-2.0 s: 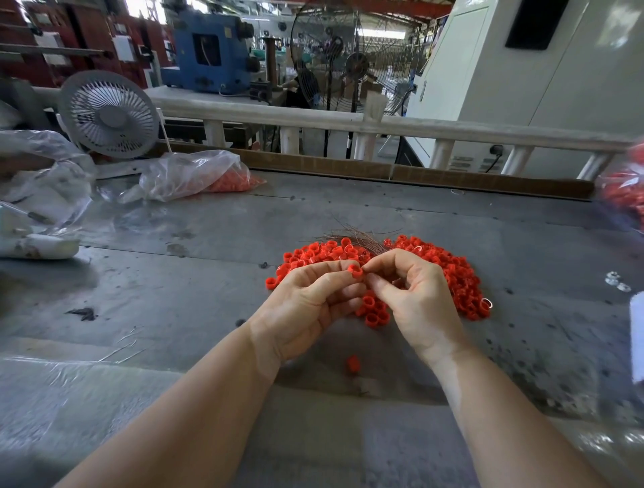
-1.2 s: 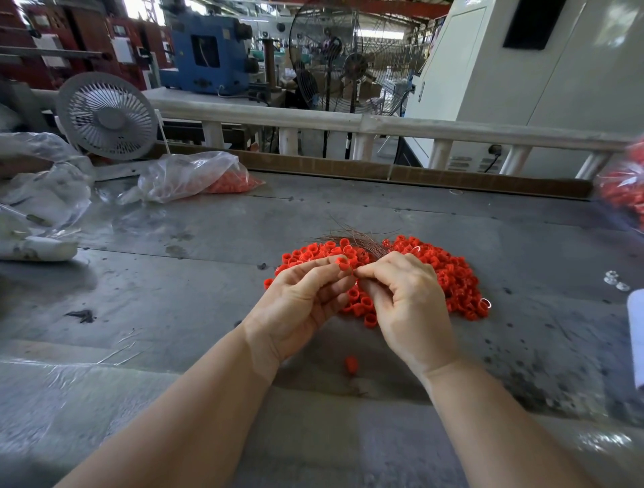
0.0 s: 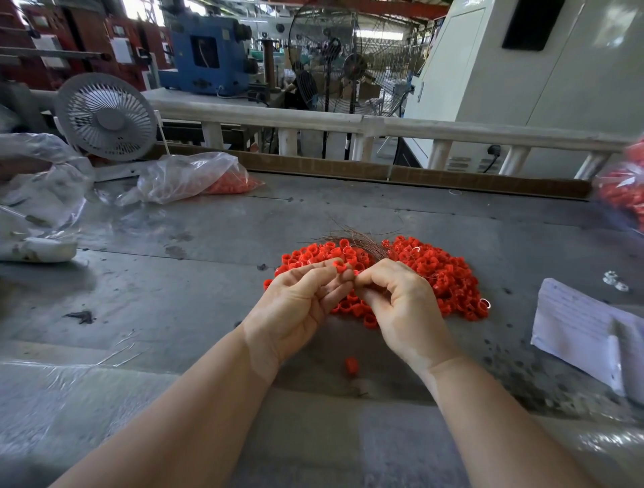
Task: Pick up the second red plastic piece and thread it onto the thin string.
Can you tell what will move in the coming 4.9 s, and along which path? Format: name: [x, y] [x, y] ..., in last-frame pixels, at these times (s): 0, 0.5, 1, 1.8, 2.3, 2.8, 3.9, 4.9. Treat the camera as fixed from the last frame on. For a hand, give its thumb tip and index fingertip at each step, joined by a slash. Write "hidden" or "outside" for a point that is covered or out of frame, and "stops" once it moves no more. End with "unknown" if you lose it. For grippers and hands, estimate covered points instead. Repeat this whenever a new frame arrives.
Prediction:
red plastic cap with thin string: [342, 268] [348, 275] [350, 275] stops
small red plastic piece: hidden hidden hidden hidden hidden [435, 275] [399, 270] [383, 262]
left hand: [335, 267]/[343, 262] [346, 277]/[353, 276] [344, 275]/[352, 275] [346, 276]/[354, 272] [351, 279]/[359, 273] stops
right hand: [354, 287]/[349, 286] [461, 264]/[449, 255] [444, 273]/[445, 272] [459, 276]/[448, 263] [456, 277]/[446, 271] [440, 274]/[437, 274] [398, 271]/[395, 275] [390, 268]/[385, 261]

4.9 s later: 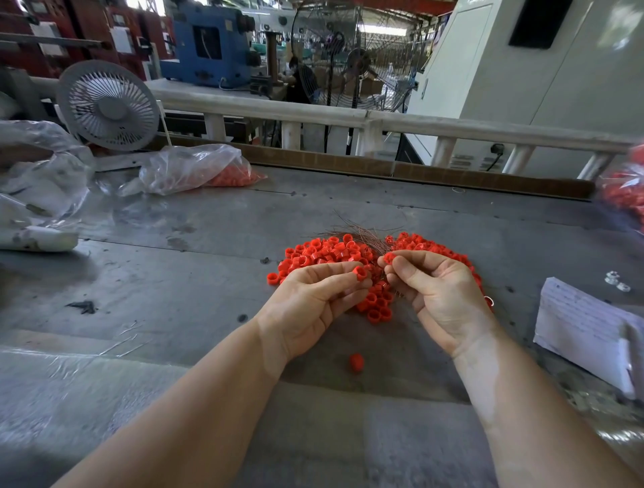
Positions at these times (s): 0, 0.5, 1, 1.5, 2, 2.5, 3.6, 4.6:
small red plastic piece: [388, 258] [389, 257] [386, 258] [365, 270] [364, 271] stops
right hand: [395, 264]/[391, 256] [396, 261]/[390, 258] [386, 256]/[387, 261] [364, 271]/[367, 275] [365, 274]/[366, 277] [366, 272]/[367, 278] [367, 276]/[366, 281] [365, 277]/[362, 279]

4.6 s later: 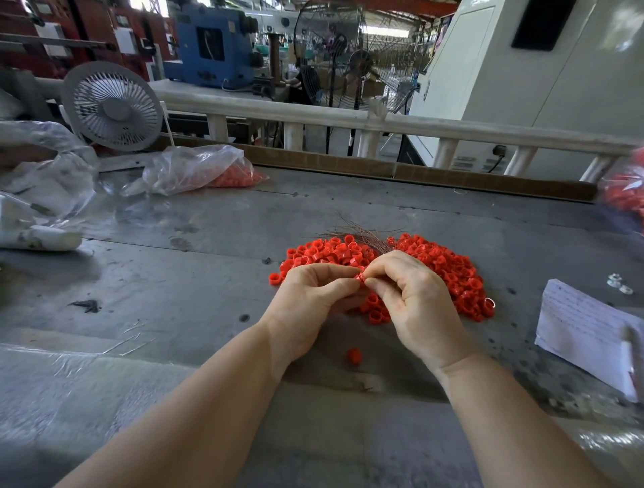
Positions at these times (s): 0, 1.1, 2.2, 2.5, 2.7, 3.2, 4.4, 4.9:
small red plastic piece: [362, 276] [360, 274] [355, 274] [358, 273] [359, 274] [356, 272] [384, 257] [384, 256]
right hand: [366, 278]/[364, 280] [364, 274]/[359, 270] [361, 277]/[350, 270] [356, 286]/[354, 269] [356, 289]/[361, 274] [365, 273]/[355, 267] [385, 264]/[387, 259] [388, 267]/[387, 259]

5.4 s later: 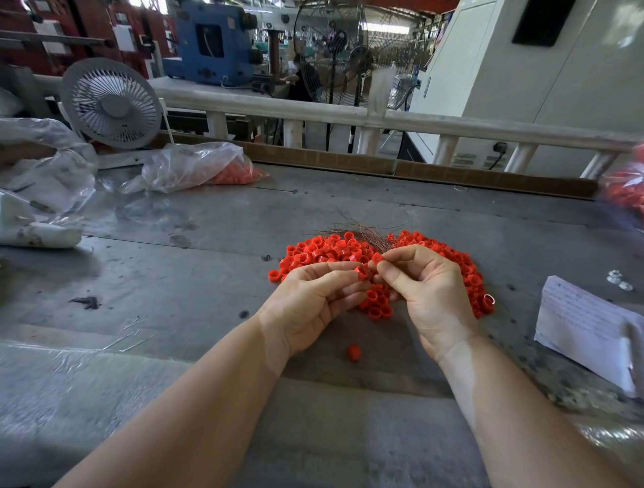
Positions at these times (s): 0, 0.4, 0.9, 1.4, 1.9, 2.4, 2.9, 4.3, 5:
right hand: [375, 264]/[380, 259] [370, 267]/[374, 261] [379, 263]/[380, 256] [383, 261]/[384, 253] [390, 256]/[385, 255] [386, 258]/[384, 256] [372, 259]/[374, 253] stops

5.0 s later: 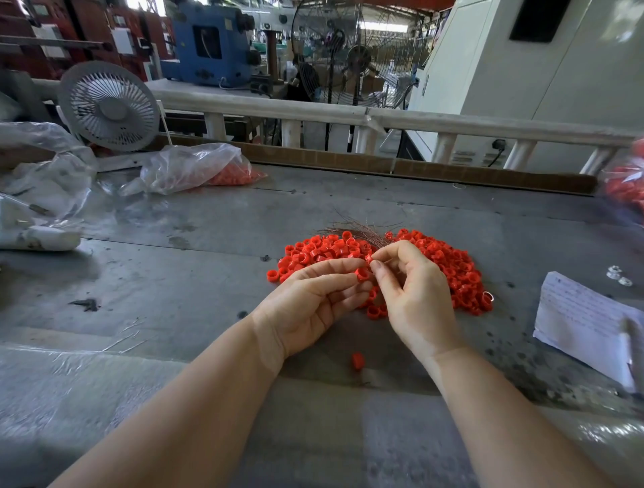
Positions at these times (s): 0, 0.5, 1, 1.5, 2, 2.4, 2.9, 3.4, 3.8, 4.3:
small red plastic piece: [369, 259] [371, 260] [370, 263] [388, 256] hidden hidden hidden hidden hidden hidden
right hand: [372, 260]/[370, 262] [373, 260]/[371, 262] [371, 263]/[369, 269] [389, 255]/[388, 261] [424, 267]/[421, 273] [387, 261]/[377, 250] [380, 291]/[363, 283] [361, 276]/[357, 268] [366, 270]/[362, 267] [365, 270]/[363, 271]

